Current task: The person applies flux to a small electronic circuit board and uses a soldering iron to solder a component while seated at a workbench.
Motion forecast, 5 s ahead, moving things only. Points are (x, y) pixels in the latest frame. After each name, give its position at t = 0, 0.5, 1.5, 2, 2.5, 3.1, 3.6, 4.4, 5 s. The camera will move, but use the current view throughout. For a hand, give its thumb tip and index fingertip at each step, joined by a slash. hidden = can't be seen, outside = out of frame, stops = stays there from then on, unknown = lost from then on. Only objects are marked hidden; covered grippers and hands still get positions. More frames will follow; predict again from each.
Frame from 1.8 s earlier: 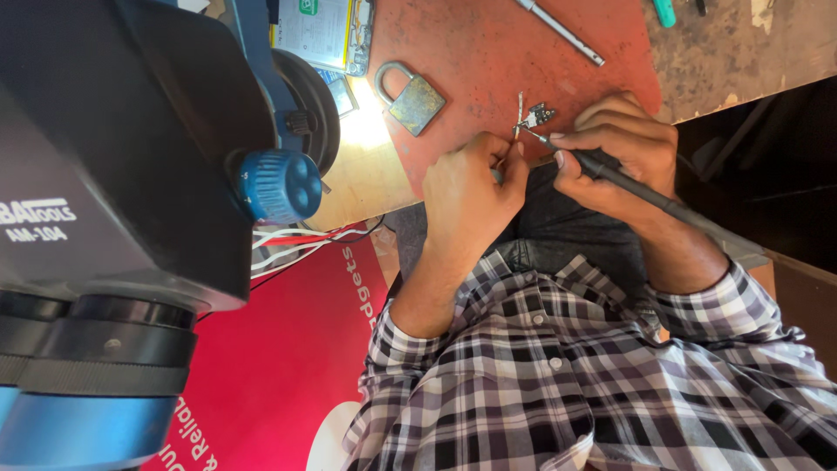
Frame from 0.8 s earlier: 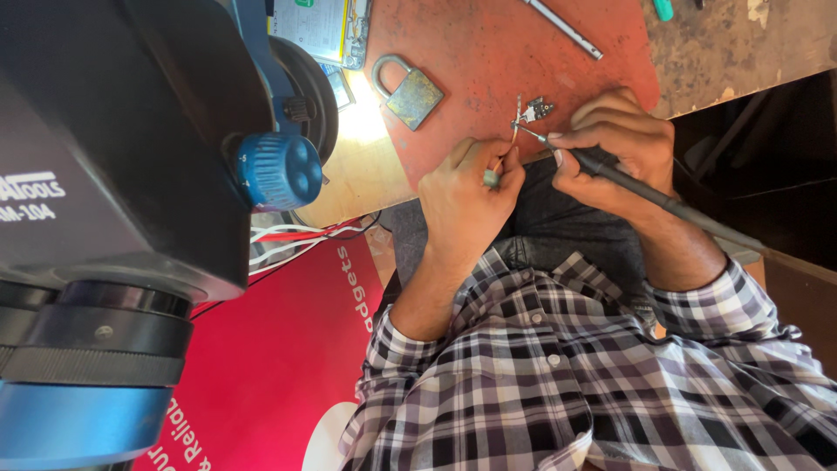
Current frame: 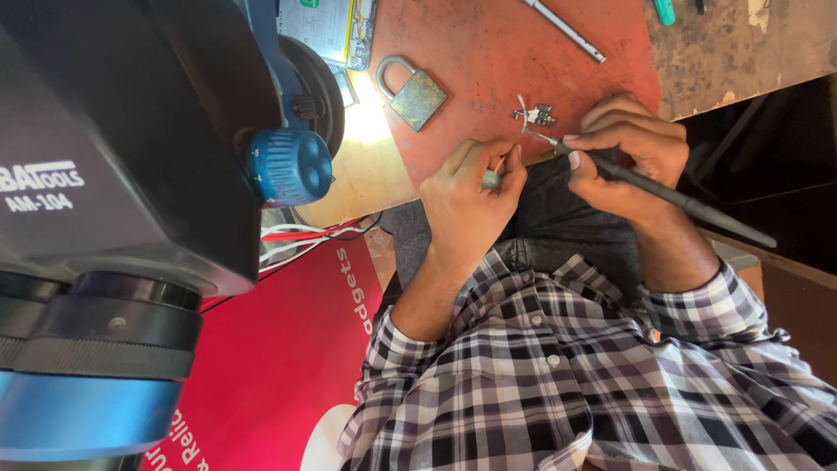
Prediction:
black soldering iron: (653, 187) (648, 170) (649, 185) (639, 190) (638, 188) (635, 197) (647, 193) (639, 190) (638, 194)
right hand: (569, 150)/(576, 140) (586, 124)/(585, 104) (565, 154)/(574, 142) (558, 152)/(566, 142) (559, 154)/(566, 144) (559, 161)/(567, 151) (570, 163)/(579, 151) (560, 155)/(570, 144) (558, 155)/(565, 145)

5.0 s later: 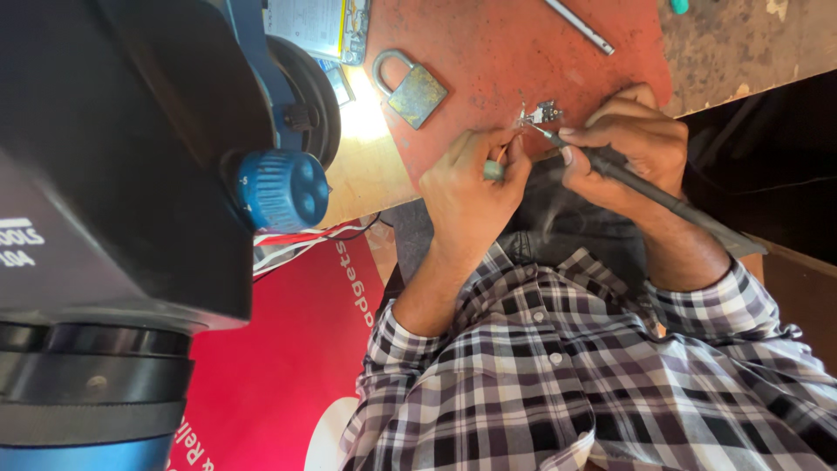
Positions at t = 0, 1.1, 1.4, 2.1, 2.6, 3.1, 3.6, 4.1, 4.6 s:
black soldering iron: (646, 188) (661, 185) (665, 185) (651, 191) (648, 191) (644, 195) stops
green spool of copper solder wick: (493, 170) (494, 177) (494, 175) (494, 174) (492, 170) (478, 168) stops
left hand: (517, 138)/(507, 134) (520, 150)/(507, 154) (521, 146)/(508, 145) (520, 146)/(510, 144) (520, 143)/(508, 142) (510, 143)/(499, 140) (507, 144)/(499, 139) (503, 146)/(495, 143) (500, 149)/(493, 144)
right hand: (564, 147)/(570, 136) (578, 147)/(588, 139) (579, 145)/(591, 137) (572, 149)/(584, 141) (572, 152)/(581, 142) (566, 155)/(579, 145) (565, 157)/(577, 148) (562, 159)/(572, 150) (561, 162)/(571, 150)

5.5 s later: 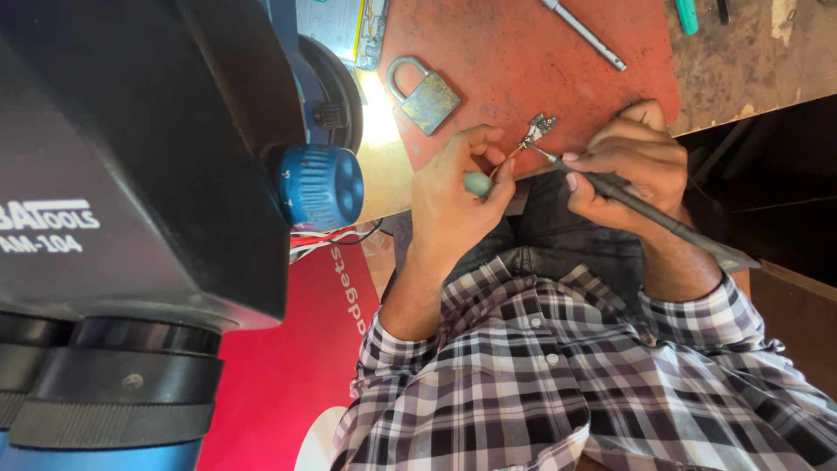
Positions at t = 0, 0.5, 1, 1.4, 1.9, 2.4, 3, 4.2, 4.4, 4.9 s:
black soldering iron: (641, 207) (643, 206) (640, 206) (661, 200) (654, 205) (647, 209) stops
green spool of copper solder wick: (477, 183) (479, 182) (480, 186) (478, 188) (487, 181) (491, 180) stops
left hand: (509, 163)/(495, 131) (511, 163)/(495, 130) (512, 166)/(497, 135) (512, 169)/(498, 139) (522, 159)/(505, 132) (523, 156)/(507, 131) (526, 162)/(512, 136) (526, 155)/(510, 133) stops
right hand: (569, 175)/(578, 164) (568, 170)/(579, 160) (569, 175)/(578, 164) (586, 173)/(597, 161) (582, 168)/(593, 160) stops

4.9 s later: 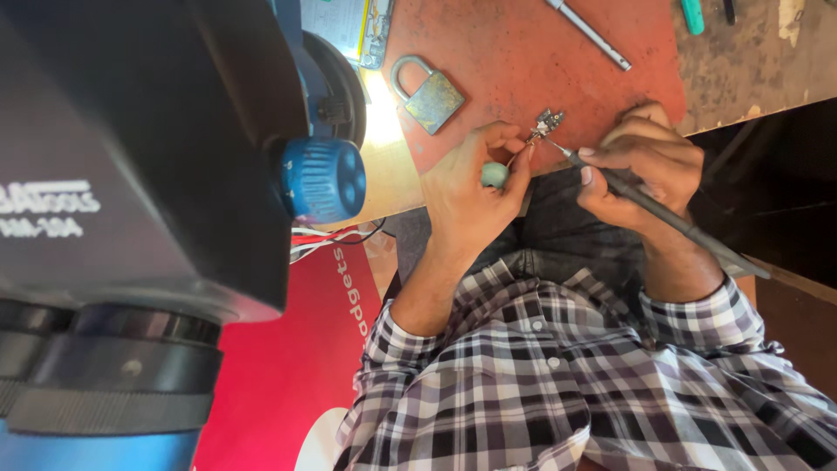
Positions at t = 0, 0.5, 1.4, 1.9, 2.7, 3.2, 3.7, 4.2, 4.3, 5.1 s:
black soldering iron: (651, 207) (656, 222) (666, 219) (665, 219) (669, 220) (653, 216) stops
green spool of copper solder wick: (494, 174) (494, 193) (498, 193) (498, 191) (493, 188) (494, 186) (491, 190) stops
left hand: (526, 149)/(508, 129) (526, 181)/(514, 161) (524, 171)/(514, 166) (526, 171)/(520, 166) (521, 165)/(513, 161) (523, 163)/(512, 158) (521, 169)/(510, 168) (525, 170)/(511, 164) (523, 169)/(508, 167) (527, 182)/(508, 166)
right hand: (581, 165)/(593, 157) (589, 177)/(598, 170) (586, 184)/(595, 172) (592, 180)/(595, 166) (594, 174)/(604, 168) (582, 173)/(589, 163) stops

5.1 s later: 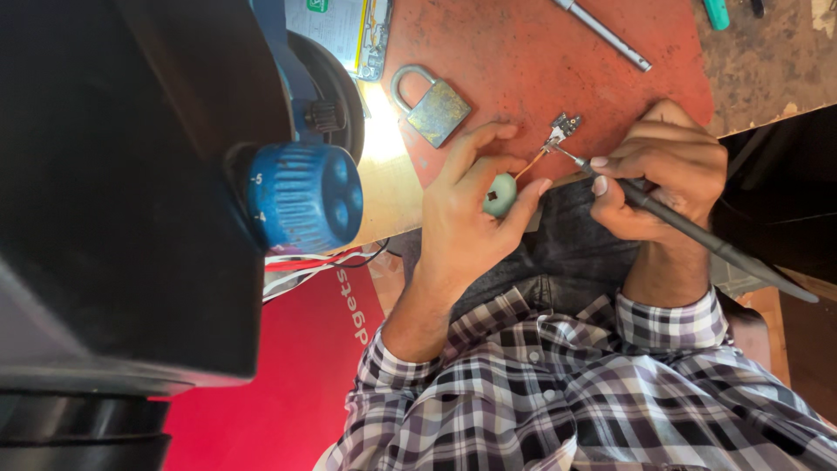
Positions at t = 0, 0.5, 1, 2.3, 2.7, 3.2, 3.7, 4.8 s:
black soldering iron: (679, 222) (684, 227) (693, 228) (683, 229) (679, 226) (680, 230) (700, 220) (676, 228)
left hand: (539, 184)/(518, 166) (537, 184)/(525, 170) (537, 185)/(527, 178) (533, 168)/(524, 164) (533, 166)/(524, 162) (537, 171)/(525, 164) (534, 177)/(526, 171) (532, 176)/(522, 170)
right hand: (600, 174)/(609, 169) (599, 176)/(612, 169) (611, 185)/(622, 175) (601, 171)/(616, 166) (598, 172)/(613, 169) (600, 172)/(615, 171) (626, 173)/(636, 170) (597, 175)/(611, 170)

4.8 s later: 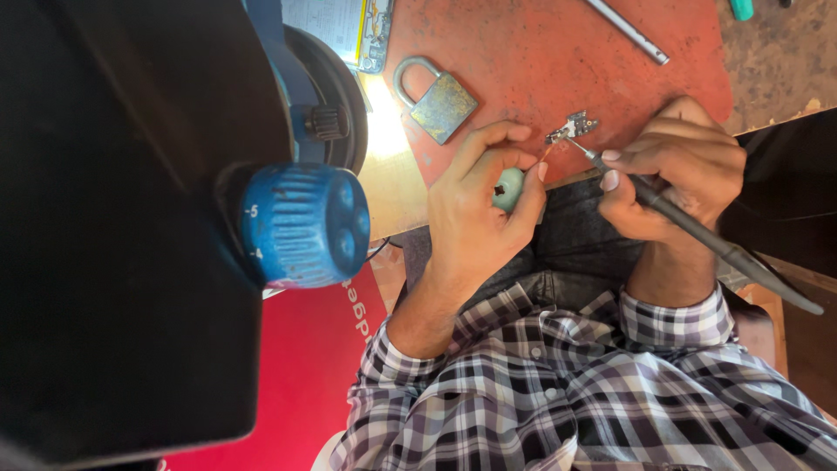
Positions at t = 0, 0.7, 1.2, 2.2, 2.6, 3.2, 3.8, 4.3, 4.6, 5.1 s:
black soldering iron: (689, 224) (712, 226) (708, 226) (683, 221) (678, 226) (679, 225) (696, 224) (684, 223) (678, 223) (676, 227)

